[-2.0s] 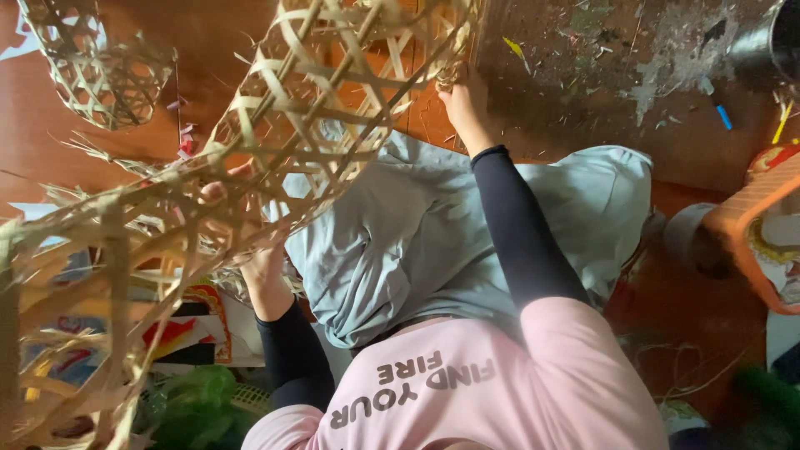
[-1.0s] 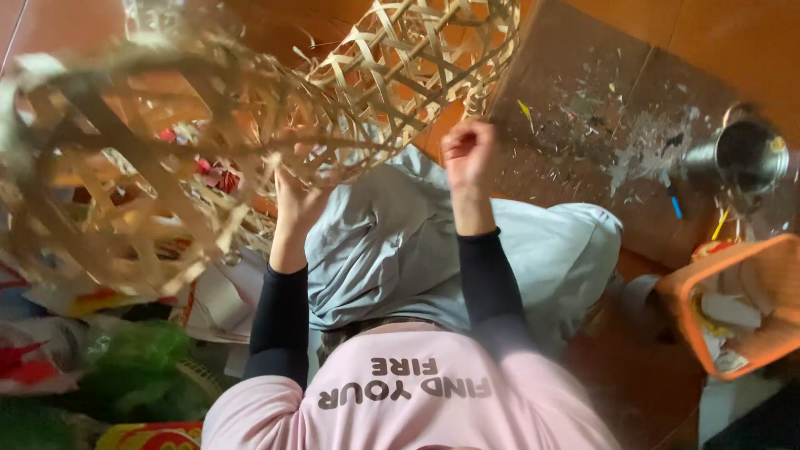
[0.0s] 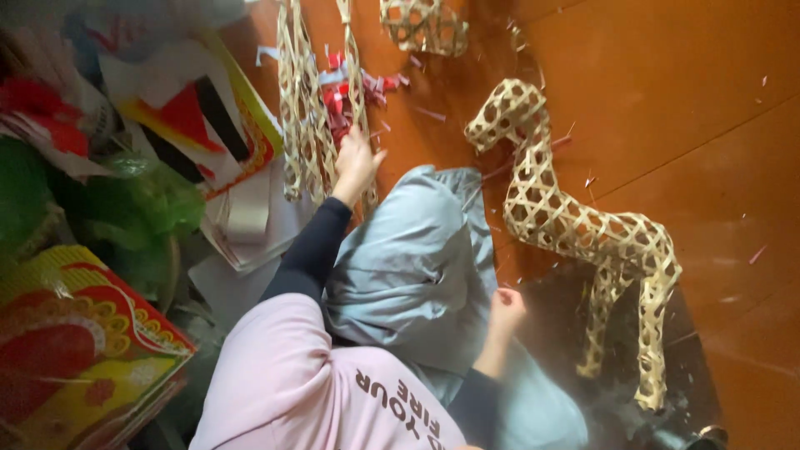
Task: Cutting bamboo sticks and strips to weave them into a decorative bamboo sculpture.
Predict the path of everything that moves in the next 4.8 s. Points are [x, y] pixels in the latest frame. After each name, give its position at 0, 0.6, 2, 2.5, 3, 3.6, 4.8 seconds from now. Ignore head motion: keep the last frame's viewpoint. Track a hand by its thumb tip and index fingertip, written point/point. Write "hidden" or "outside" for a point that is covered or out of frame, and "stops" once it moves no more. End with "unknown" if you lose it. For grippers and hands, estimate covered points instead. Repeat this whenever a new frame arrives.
woven bamboo horse frame: [581, 231] [581, 231] [656, 243] [676, 134] [662, 118] [542, 89] [651, 167]
narrow woven bamboo leg piece: [358, 100] [470, 118] [758, 435] [694, 280] [651, 190] [656, 186] [721, 242]
left hand: [385, 153]/[359, 132] [456, 132]/[463, 102] [585, 214]/[596, 208] [649, 133]/[684, 67] [682, 98]/[677, 102] [542, 120]/[578, 135] [609, 174]/[620, 120]
right hand: [499, 290]/[502, 287] [499, 253]/[504, 234] [793, 420]/outside [655, 253]/[689, 224] [616, 189]/[612, 190] [616, 179]/[634, 175] [634, 215]/[645, 214]

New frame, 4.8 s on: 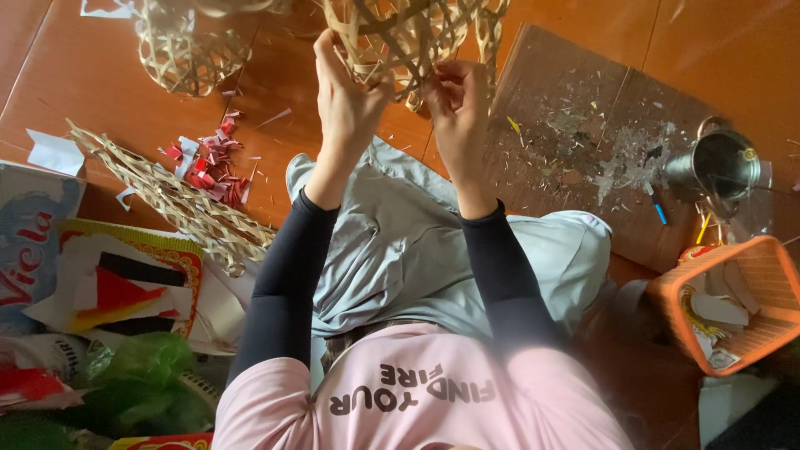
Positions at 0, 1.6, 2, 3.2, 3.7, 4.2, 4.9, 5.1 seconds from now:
woven bamboo horse frame: [400, 35] hidden hidden hidden [606, 116] [456, 83] [418, 106] [411, 111]
narrow woven bamboo leg piece: [488, 44] [427, 135] [436, 148] [431, 138] [455, 161] [440, 204] [444, 224] [439, 226]
right hand: [429, 82]/[440, 70] [441, 65]/[429, 80] [432, 82]/[423, 80] [436, 74]/[427, 76] [434, 171]/[436, 141] [431, 176]/[431, 165] [482, 195]/[476, 185] [478, 235]/[475, 215]

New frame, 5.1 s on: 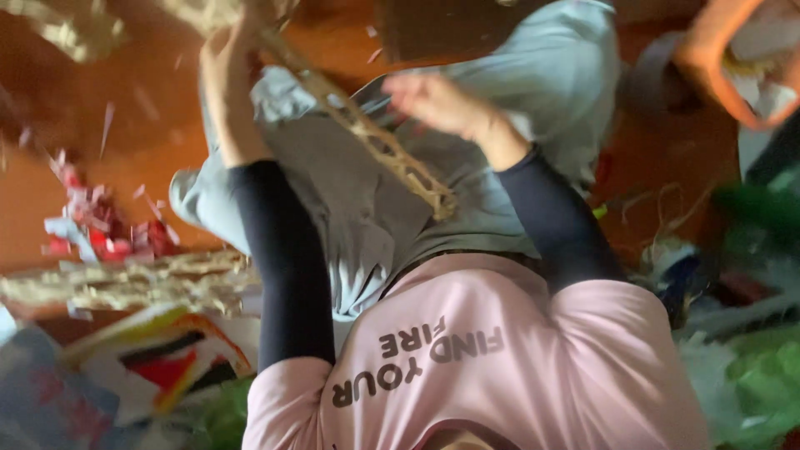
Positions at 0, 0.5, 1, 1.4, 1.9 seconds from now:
woven bamboo horse frame: [219, 13] outside outside outside outside
narrow woven bamboo leg piece: [356, 122] [344, 148] [331, 182] [354, 203] [422, 183]
thin bamboo tying strip: hidden [668, 217] [655, 226] [631, 170] hidden
left hand: [242, 17]/[253, 38] [276, 32]/[291, 48] [273, 54]/[294, 52] [283, 64]/[282, 88] [369, 112]/[377, 99]
right hand: [397, 105]/[382, 84] [371, 201]/[370, 145] [632, 229]/[628, 226] [586, 175]/[593, 173] [367, 107]/[372, 92]

